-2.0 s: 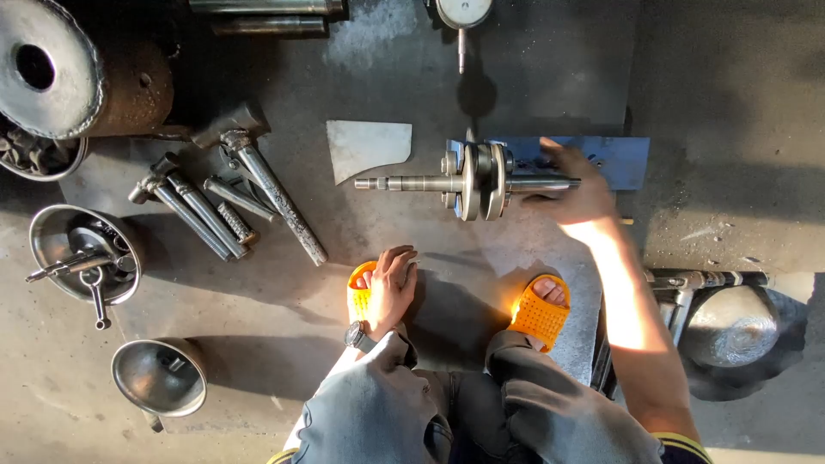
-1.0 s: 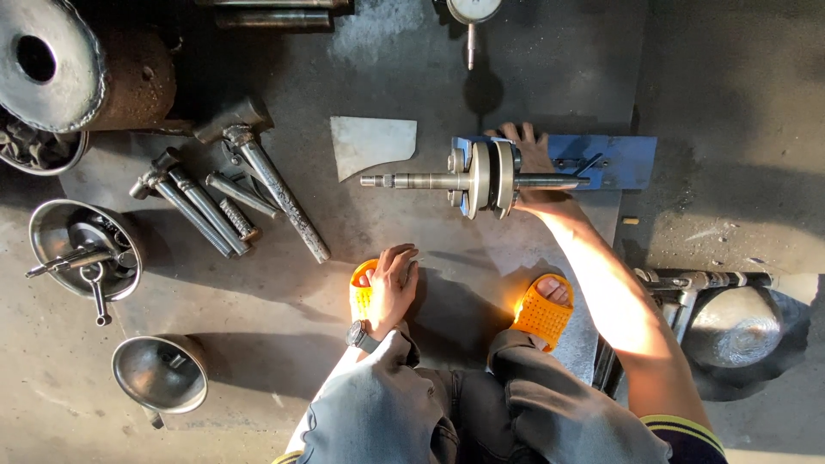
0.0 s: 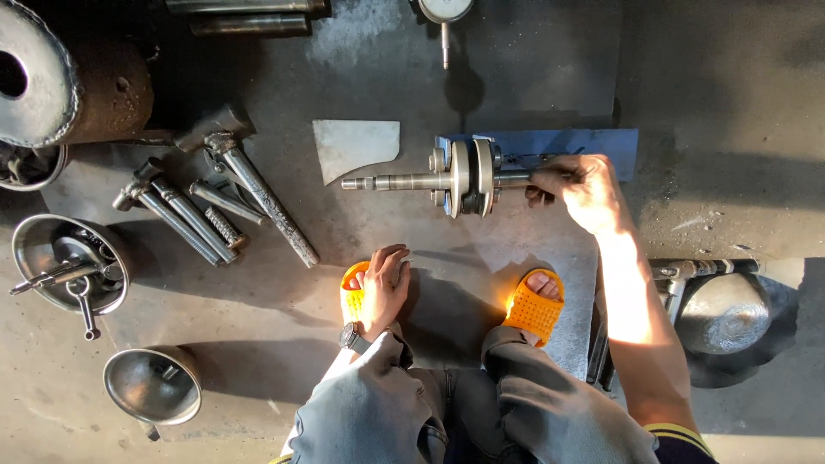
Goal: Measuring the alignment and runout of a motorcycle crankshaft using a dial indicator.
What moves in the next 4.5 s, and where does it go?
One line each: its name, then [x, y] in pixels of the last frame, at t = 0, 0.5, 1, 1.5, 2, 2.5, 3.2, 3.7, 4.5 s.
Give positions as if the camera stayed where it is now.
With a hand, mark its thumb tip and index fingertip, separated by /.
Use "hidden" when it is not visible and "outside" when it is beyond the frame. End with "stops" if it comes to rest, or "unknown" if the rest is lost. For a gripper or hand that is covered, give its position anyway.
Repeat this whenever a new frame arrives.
steel crankshaft with connecting rod: [469, 179] [470, 179] [471, 177] [471, 177] [471, 177] [471, 177] [471, 177] [470, 176] [450, 165]
dial indicator on magnetic stand: [445, 6] [445, 6] [445, 6] [445, 6] [453, 1] [465, 10] [435, 64] [375, 124] [371, 129]
left hand: [407, 266]/[409, 253] [406, 267]/[409, 254] [410, 267]/[413, 253] [359, 196]/[360, 188] [409, 3]/[416, 24] [425, 5]/outside [406, 43]/outside [362, 89]/[339, 21] [359, 90]/[334, 24]
right hand: [521, 181]/[525, 186] [548, 167]/[551, 194] [527, 185]/[548, 132] [507, 178]/[530, 161] [556, 150]/[566, 161] [570, 161]/[573, 135] [553, 171]/[574, 146] [580, 163]/[582, 138] [574, 146]/[552, 158]

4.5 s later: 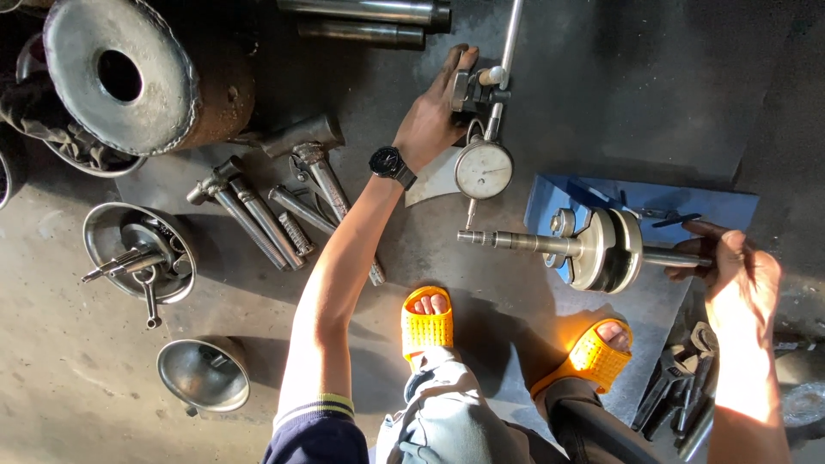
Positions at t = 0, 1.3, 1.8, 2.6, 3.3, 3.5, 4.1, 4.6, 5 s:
left hand: [468, 116]/[470, 52] [506, 101]/[495, 137] [505, 103]/[496, 139] [470, 135]/[478, 118] [482, 112]/[462, 49] [485, 115]/[462, 52] stops
right hand: [728, 232]/[687, 232] [700, 241]/[692, 250] [704, 247]/[675, 265] [708, 256]/[694, 261] [681, 260]/[665, 278] [671, 270]/[670, 254] [672, 272]/[671, 253] [681, 264]/[667, 267] [684, 273]/[675, 246]

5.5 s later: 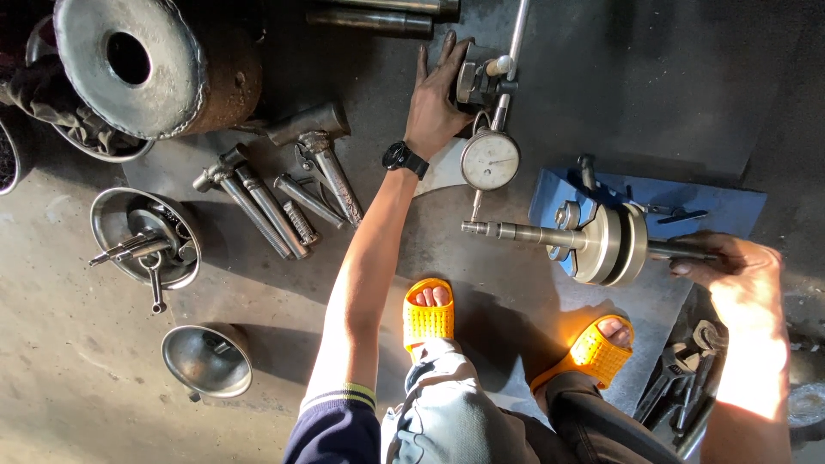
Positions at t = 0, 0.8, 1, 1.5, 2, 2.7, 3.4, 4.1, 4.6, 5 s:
steel crankshaft with connecting rod: [610, 245] [610, 243] [610, 244] [609, 242] [610, 241] [609, 241] [383, 414] [298, 333] [283, 356] [283, 356]
short worn metal punch: [300, 223] [300, 223] [300, 223] [300, 223] [300, 223] [300, 223] [300, 223] [300, 223] [296, 257] [320, 376]
left hand: [494, 106]/[466, 39] [490, 108]/[468, 40] [493, 105]/[468, 39] [489, 133]/[448, 65] [490, 294]/[490, 290] [543, 248]/[549, 241] [353, 429]/[353, 407] [295, 351]/[294, 341] [314, 407]/[301, 400] [304, 402]/[309, 391]
right hand: [674, 269]/[680, 242] [710, 257]/[672, 246] [690, 262]/[674, 262] [702, 261]/[680, 236] [678, 263]/[679, 242] [664, 257]/[674, 246] [426, 394]/[423, 388] [309, 310]/[281, 293] [276, 291]/[269, 281] [314, 236]/[321, 224]

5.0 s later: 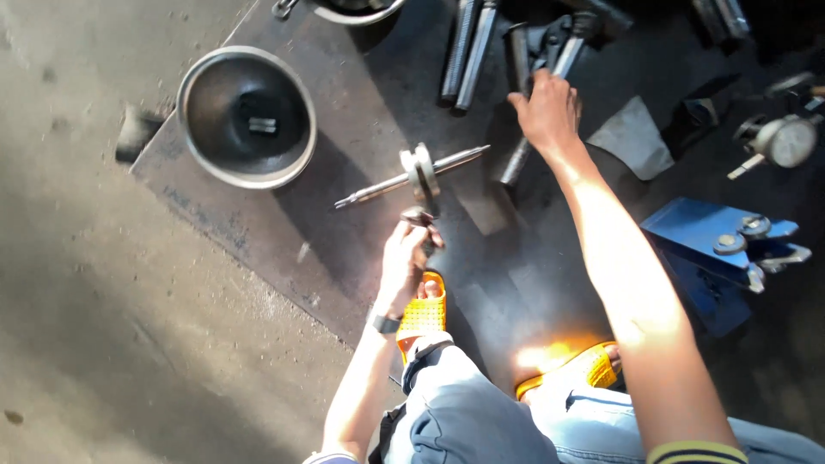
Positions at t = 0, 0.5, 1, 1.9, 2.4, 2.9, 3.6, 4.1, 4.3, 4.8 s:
steel crankshaft with connecting rod: [419, 173] [415, 182] [417, 178] [431, 168] [474, 200] outside outside [802, 264] [800, 264] [733, 269]
short worn metal punch: [418, 222] [413, 161] [439, 165] [492, 128] [500, 150] stops
short dark steel bar: [520, 62] [561, 97] [695, 216] [524, 89] stops
left hand: [428, 227]/[429, 222] [426, 179]/[414, 154] [433, 182]/[422, 161] [410, 209]/[418, 210] [433, 203]/[434, 186] outside [810, 252]/[813, 247] [765, 236]/[768, 235] [763, 235]/[764, 227] [676, 267]/[667, 260]
right hand: [513, 97]/[536, 92] [564, 121]/[534, 139] [480, 194]/[483, 204] [528, 123]/[532, 131] [516, 219]/[512, 205] outside outside [796, 293]/[811, 286] [793, 295]/[810, 284] [786, 304]/[761, 312]

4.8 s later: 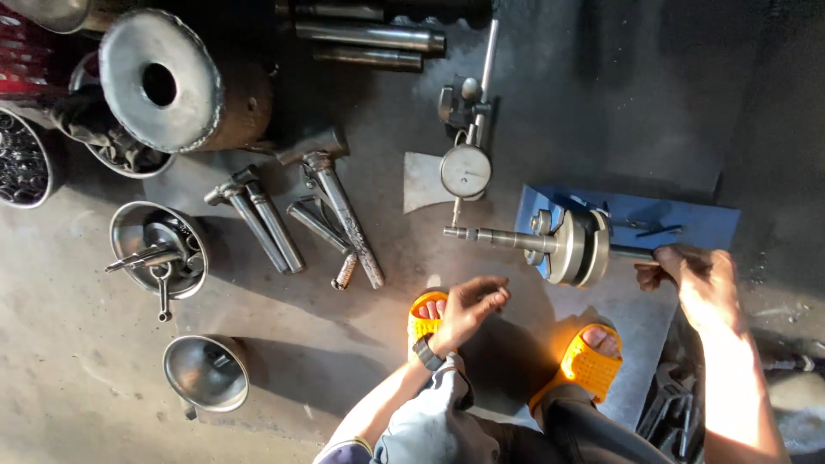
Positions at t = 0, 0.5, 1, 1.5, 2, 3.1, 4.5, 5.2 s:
steel crankshaft with connecting rod: [577, 247] [578, 247] [578, 249] [577, 249] [578, 248] [699, 411] outside [739, 366]
left hand: [501, 299]/[507, 282] [499, 303]/[505, 291] [497, 302]/[504, 291] [494, 298]/[503, 289] [496, 296]/[505, 288] [592, 304]/[650, 313] [669, 286]/[675, 259] [650, 359]/[654, 345]
right hand: [660, 248]/[644, 269] [649, 276]/[648, 247] [651, 260]/[639, 266] [664, 255]/[645, 276] [666, 270]/[653, 232] [768, 438]/[724, 389] outside [793, 416]/[811, 343]

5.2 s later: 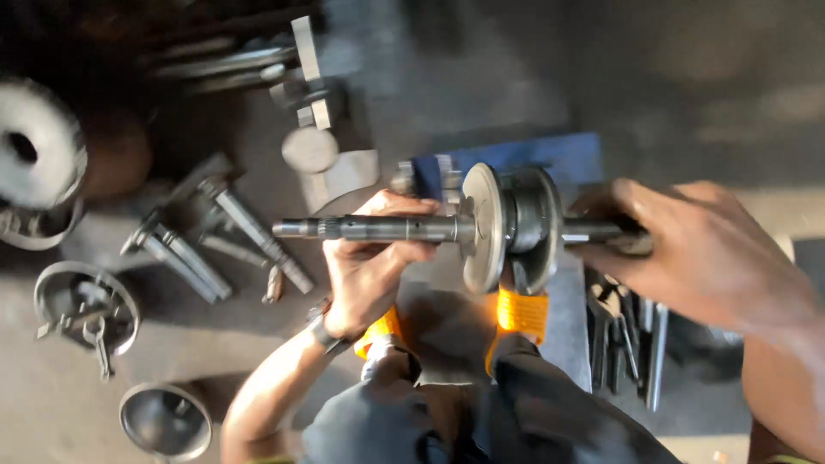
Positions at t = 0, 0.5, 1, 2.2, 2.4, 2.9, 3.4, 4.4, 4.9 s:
steel crankshaft with connecting rod: [511, 229] [419, 200] [428, 195] [447, 198] [449, 198] [453, 201] [448, 200] [427, 196] [451, 283]
left hand: [434, 241]/[432, 228] [367, 223]/[366, 207] [382, 214]/[383, 200] [405, 273]/[414, 262] [403, 272]/[414, 261] [402, 270]/[413, 260] [402, 267]/[413, 258] [360, 214]/[364, 198] [363, 221]/[401, 216]
right hand: [588, 265]/[586, 202] [469, 202]/[465, 187] [475, 201]/[470, 182] [509, 186]/[501, 192] [502, 191]/[498, 200] [510, 185]/[510, 207] [505, 189]/[496, 192] [497, 189]/[494, 206] [552, 300]/[514, 243]

